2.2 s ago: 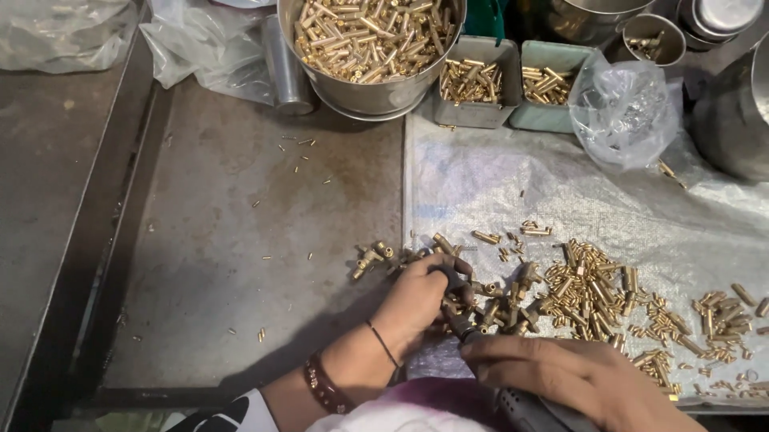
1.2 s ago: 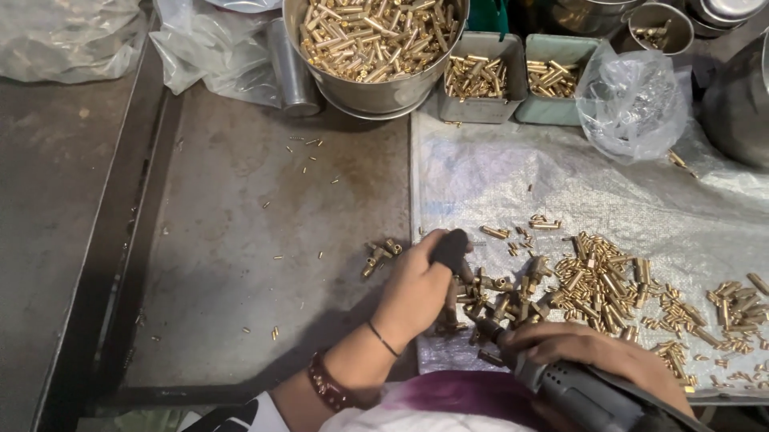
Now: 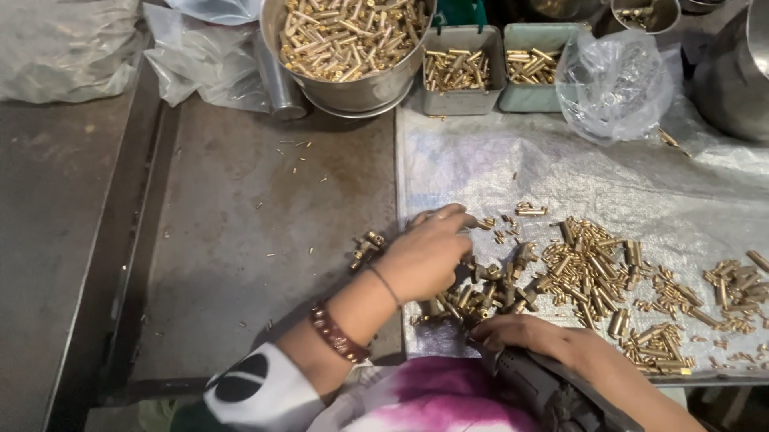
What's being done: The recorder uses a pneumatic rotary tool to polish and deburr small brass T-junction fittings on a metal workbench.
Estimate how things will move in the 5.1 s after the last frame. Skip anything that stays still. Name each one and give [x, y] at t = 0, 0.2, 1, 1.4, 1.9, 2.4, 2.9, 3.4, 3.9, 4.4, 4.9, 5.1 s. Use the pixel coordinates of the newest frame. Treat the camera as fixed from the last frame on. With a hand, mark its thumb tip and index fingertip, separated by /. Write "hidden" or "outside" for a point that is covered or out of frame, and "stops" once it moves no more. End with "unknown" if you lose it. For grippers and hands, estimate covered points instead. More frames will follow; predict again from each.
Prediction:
grey pneumatic rotary tool: [547, 386] [552, 383] [598, 342] [601, 333] [604, 301] [607, 307] [585, 341] [542, 377] [534, 382] [551, 379] [605, 344] [616, 341]
brass T-junction fitting: hidden [437, 235] [442, 267] [435, 267] [434, 268] [436, 269] [435, 258] [402, 236] [368, 213] stops
brass T-junction fitting: [524, 257] [524, 257] [524, 257] [524, 257] [524, 257] [524, 257] [524, 257] [524, 257] [501, 256] [477, 254] [440, 255] [444, 255]
left hand: [437, 262]/[457, 259] [441, 257]/[460, 244] [446, 238]/[458, 229] [446, 240]/[459, 231] [442, 236]/[455, 228] [442, 238]/[456, 230] [420, 248]/[442, 227] [467, 255]/[481, 232] [524, 269]/[541, 271] [486, 248]/[513, 248] [448, 226]/[456, 242] [454, 221]/[465, 224]
right hand: [520, 371]/[492, 344] [522, 374]/[499, 340] [533, 351]/[547, 299] [548, 349]/[558, 294] [576, 320]/[568, 266] [568, 323]/[561, 273] [529, 364]/[533, 312] [525, 349]/[495, 338] [519, 331]/[490, 339] [516, 371]/[492, 334] [545, 351]/[558, 300] [559, 346]/[582, 293]

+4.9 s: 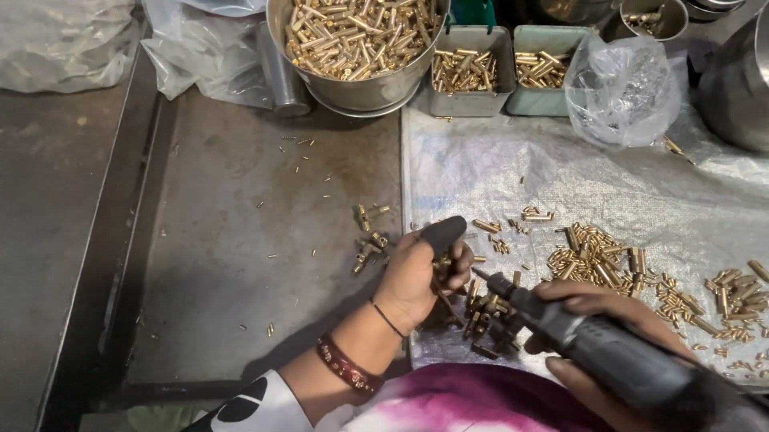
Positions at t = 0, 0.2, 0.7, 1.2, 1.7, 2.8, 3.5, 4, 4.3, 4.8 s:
grey pneumatic rotary tool: [613, 356] [625, 355] [613, 351] [600, 352] [575, 373] [580, 365] [591, 368] [602, 366] [606, 371] [573, 396]
brass T-junction fitting: [442, 262] [446, 262] [454, 266] [455, 269] [458, 274] [457, 278] [454, 278] [450, 271] [450, 275] [455, 285]
left hand: [451, 232]/[460, 248] [457, 227]/[469, 230] [463, 239]/[477, 224] [447, 245]/[468, 232] [453, 256]/[477, 240] [454, 255]/[478, 249] [453, 252]/[474, 243] [447, 249]/[467, 241] [452, 250]/[467, 242] [453, 259]/[473, 251]
right hand: [551, 362]/[565, 311] [566, 358]/[591, 305] [552, 358]/[572, 307] [534, 360]/[550, 307] [520, 383]/[534, 331] [520, 374]/[531, 321] [531, 374]/[540, 323] [543, 375]/[554, 320] [544, 382]/[557, 327] [525, 399]/[529, 349]

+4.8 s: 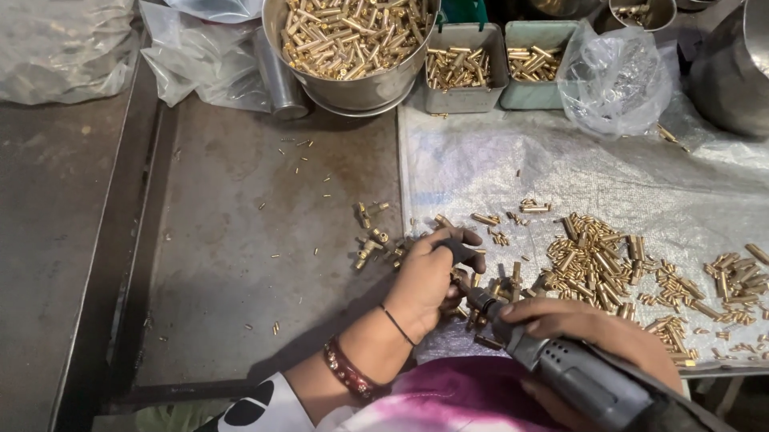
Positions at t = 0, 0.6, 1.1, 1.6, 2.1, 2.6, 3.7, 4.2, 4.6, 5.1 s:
grey pneumatic rotary tool: [577, 378] [566, 385] [590, 356] [663, 327] [686, 320] [687, 330] [617, 351] [622, 347] [621, 346] [608, 351]
left hand: [456, 251]/[476, 242] [460, 255]/[483, 250] [463, 253]/[485, 251] [460, 248]/[472, 217] [483, 306]/[493, 290] [479, 239]/[484, 233] [475, 240]/[485, 240] [459, 244]/[472, 236] [461, 243]/[473, 238] [466, 246]/[484, 248]
right hand: [530, 383]/[532, 334] [539, 381]/[514, 345] [534, 365]/[542, 308] [601, 323]/[628, 279] [617, 323]/[646, 275] [615, 334]/[644, 278] [561, 368]/[571, 310] [557, 361]/[571, 303] [559, 360]/[570, 302] [548, 367]/[552, 310]

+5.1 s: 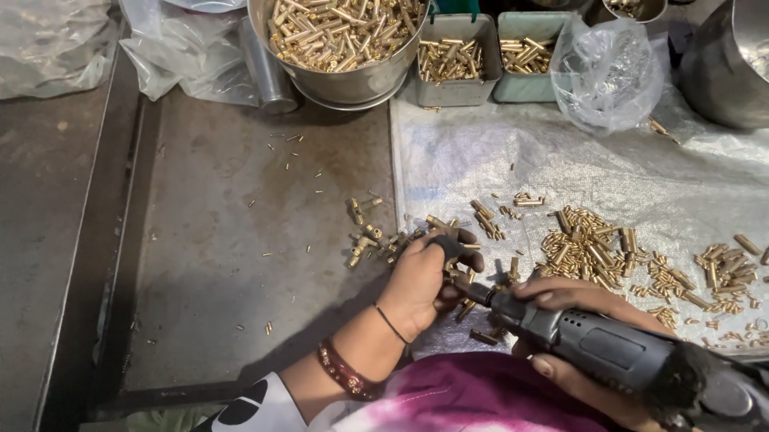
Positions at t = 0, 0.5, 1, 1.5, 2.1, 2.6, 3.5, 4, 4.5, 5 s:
grey pneumatic rotary tool: [595, 346] [605, 345] [605, 340] [599, 352] [589, 371] [572, 389] [574, 388] [596, 373] [613, 355] [602, 354]
left hand: [453, 241]/[471, 242] [451, 235]/[464, 232] [447, 238]/[459, 233] [455, 244]/[466, 238] [460, 250]/[479, 247] [439, 250]/[461, 228] [503, 258]/[511, 244] [447, 226]/[450, 246] [461, 236]/[476, 243] [443, 240]/[457, 231]
right hand: [536, 362]/[539, 305] [548, 361]/[558, 306] [547, 356]/[559, 298] [542, 365]/[549, 308] [532, 372]/[538, 325] [540, 383]/[523, 347] [541, 368]/[519, 337] [545, 381]/[546, 327] [548, 368]/[563, 310] [541, 361]/[556, 303]

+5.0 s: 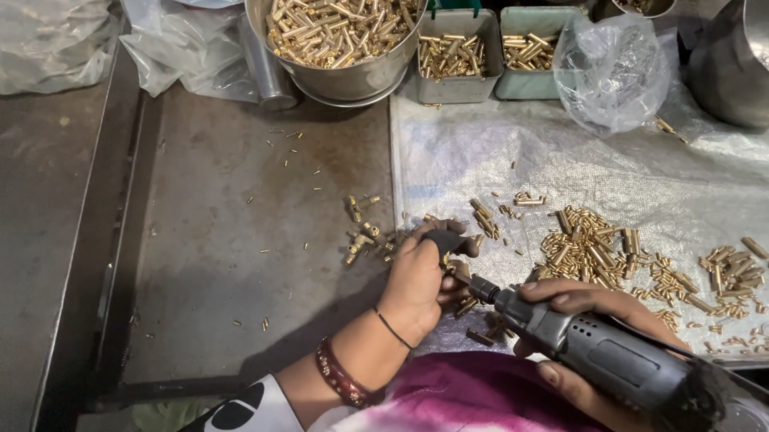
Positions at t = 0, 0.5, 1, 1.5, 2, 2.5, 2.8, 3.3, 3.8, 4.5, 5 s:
grey pneumatic rotary tool: [603, 356] [586, 365] [567, 381] [586, 356] [587, 385] [570, 392] [575, 390] [628, 363] [646, 354] [631, 354] [614, 368]
brass T-junction fitting: [449, 264] [457, 270] [462, 275] [460, 275] [460, 264] hidden hidden hidden hidden hidden hidden
brass T-junction fitting: [531, 292] [531, 292] [531, 292] [531, 292] [531, 292] [507, 281] [491, 273] [461, 259] [468, 266] [469, 271] [470, 275]
left hand: [445, 239]/[459, 230] [448, 247]/[463, 237] [451, 253]/[470, 244] [455, 250]/[468, 246] [455, 225]/[473, 241] [532, 288]/[556, 287] [526, 291]/[526, 291] [472, 227]/[484, 239] [466, 237]/[481, 228] [460, 247]/[480, 233] [464, 251]/[485, 239]
right hand: [541, 362]/[557, 305] [525, 372]/[535, 322] [532, 385]/[508, 338] [529, 370]/[529, 316] [543, 390]/[535, 338] [546, 381]/[517, 334] [548, 387]/[520, 336] [557, 376]/[559, 323] [578, 365]/[592, 302] [567, 362]/[577, 304] [545, 372]/[554, 319]

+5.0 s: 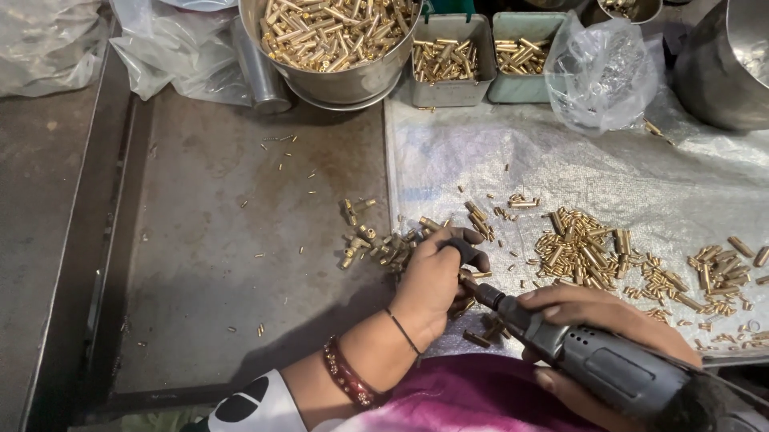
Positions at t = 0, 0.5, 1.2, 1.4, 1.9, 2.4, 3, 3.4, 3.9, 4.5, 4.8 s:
grey pneumatic rotary tool: [607, 366] [618, 365] [614, 368] [613, 367] [627, 312] [615, 319] [631, 318] [635, 300] [620, 307] [644, 318] [625, 352]
brass T-junction fitting: [464, 276] [460, 275] [462, 276] [462, 275] [455, 258] [453, 259] [446, 251] hidden hidden hidden hidden
brass T-junction fitting: hidden hidden hidden hidden [509, 319] [509, 319] [509, 319] [509, 319] [483, 297] [456, 275] [449, 268]
left hand: [458, 251]/[478, 240] [452, 245]/[473, 234] [454, 250]/[473, 236] [453, 248]/[472, 236] [444, 243]/[455, 221] [439, 243]/[449, 220] [434, 226]/[443, 216] [491, 285]/[517, 266] [496, 311]/[517, 306] [469, 244]/[470, 255] [456, 236]/[474, 246]
right hand: [540, 371]/[548, 318] [552, 367]/[563, 316] [550, 370]/[560, 316] [550, 368]/[560, 313] [576, 313]/[576, 268] [549, 321]/[557, 275] [568, 316]/[590, 274] [587, 296]/[603, 264] [556, 308]/[565, 265] [577, 318]/[594, 275] [562, 363]/[577, 305]

